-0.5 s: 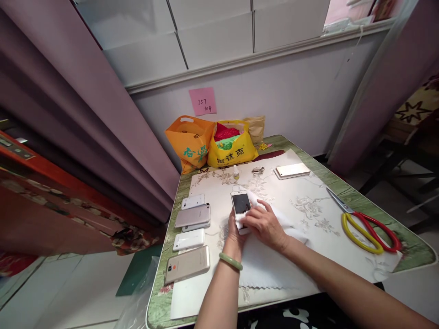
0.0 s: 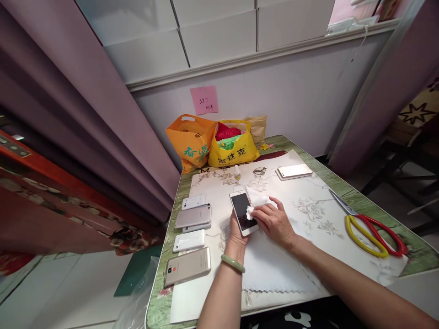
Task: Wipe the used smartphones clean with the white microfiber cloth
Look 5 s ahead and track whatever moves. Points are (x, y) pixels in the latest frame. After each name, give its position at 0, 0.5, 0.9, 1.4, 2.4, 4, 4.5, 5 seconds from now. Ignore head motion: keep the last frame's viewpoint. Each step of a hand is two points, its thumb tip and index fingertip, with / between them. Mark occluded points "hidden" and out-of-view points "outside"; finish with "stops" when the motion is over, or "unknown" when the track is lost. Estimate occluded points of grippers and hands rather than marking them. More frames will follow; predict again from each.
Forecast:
right hand: (257, 216)/(252, 218) (248, 201)/(244, 203) (259, 232)/(251, 236) (261, 210)/(254, 210) (261, 216)/(251, 209) (252, 215)/(246, 217) (253, 225)/(246, 228) (255, 232)/(246, 235)

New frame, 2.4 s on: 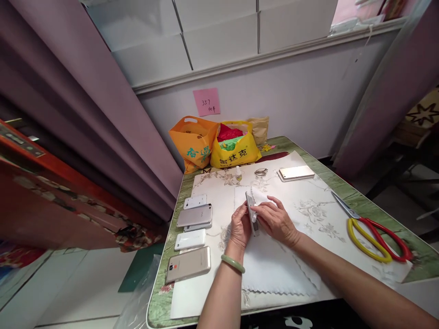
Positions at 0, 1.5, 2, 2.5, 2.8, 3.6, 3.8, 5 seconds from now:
white smartphone with cracked screen: (252, 213) hidden (243, 210) (244, 213) (248, 213) (250, 214) (250, 214) (251, 218)
right hand: (260, 216)/(249, 209) (251, 215)/(245, 217) (252, 225)/(244, 228) (253, 232)/(245, 234) (250, 197)/(247, 196) (264, 220)/(261, 220) (263, 219)/(261, 219) (262, 225)/(259, 221)

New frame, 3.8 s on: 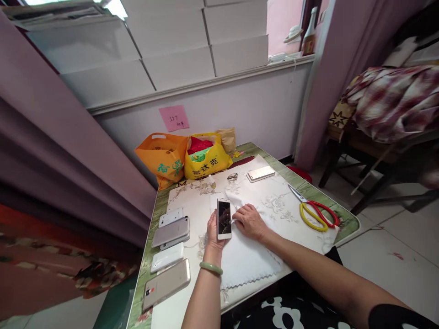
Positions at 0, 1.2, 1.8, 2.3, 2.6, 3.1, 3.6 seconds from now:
white smartphone with cracked screen: (224, 218) (224, 222) (223, 233) (223, 232) (221, 231) stops
white microfiber cloth: (247, 247) (247, 252) (247, 256) (249, 256) (248, 253) (250, 249) (250, 237)
left hand: (219, 210)/(221, 211) (218, 214)/(220, 214) (216, 225)/(219, 225) (215, 224)/(218, 223) (213, 223)/(217, 222) stops
right hand: (237, 220)/(235, 221) (236, 226)/(233, 224) (237, 234)/(233, 233) (237, 233)/(232, 232) (240, 219)/(237, 217) (251, 203)/(253, 205) (257, 178)/(259, 180)

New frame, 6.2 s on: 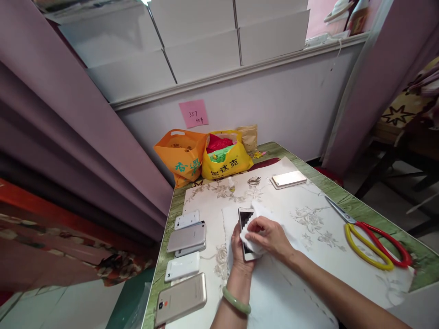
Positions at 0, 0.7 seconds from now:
white microfiber cloth: (278, 272) (285, 277)
right hand: (248, 232)/(251, 232) (250, 214)/(254, 217)

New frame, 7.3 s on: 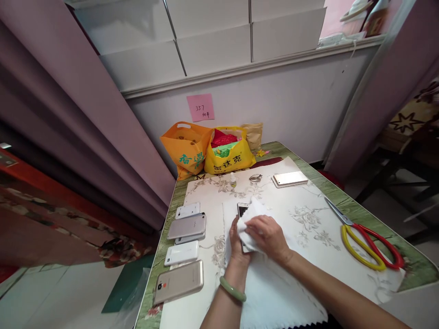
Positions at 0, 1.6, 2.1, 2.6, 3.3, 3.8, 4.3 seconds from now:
left hand: (239, 220)/(242, 218) (240, 219)/(242, 222) (245, 219)/(245, 223) (240, 219)/(244, 221) (237, 219)/(240, 223) (236, 218)/(239, 224) (237, 221)/(239, 227)
right hand: (248, 227)/(247, 227) (249, 233)/(246, 236) (244, 205)/(243, 207) (247, 235)/(247, 239) (251, 211)/(251, 219) (260, 246)/(259, 250) (252, 249)/(253, 253)

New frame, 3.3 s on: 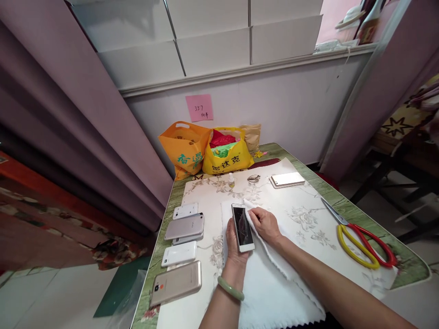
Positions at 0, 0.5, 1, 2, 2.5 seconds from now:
white smartphone with cracked screen: (242, 227) (241, 225) (243, 227) (248, 232) (250, 234)
right hand: (250, 211)/(250, 219) (258, 245)/(258, 249) (251, 249)/(252, 252) (255, 203)/(254, 207) (245, 204)/(240, 207)

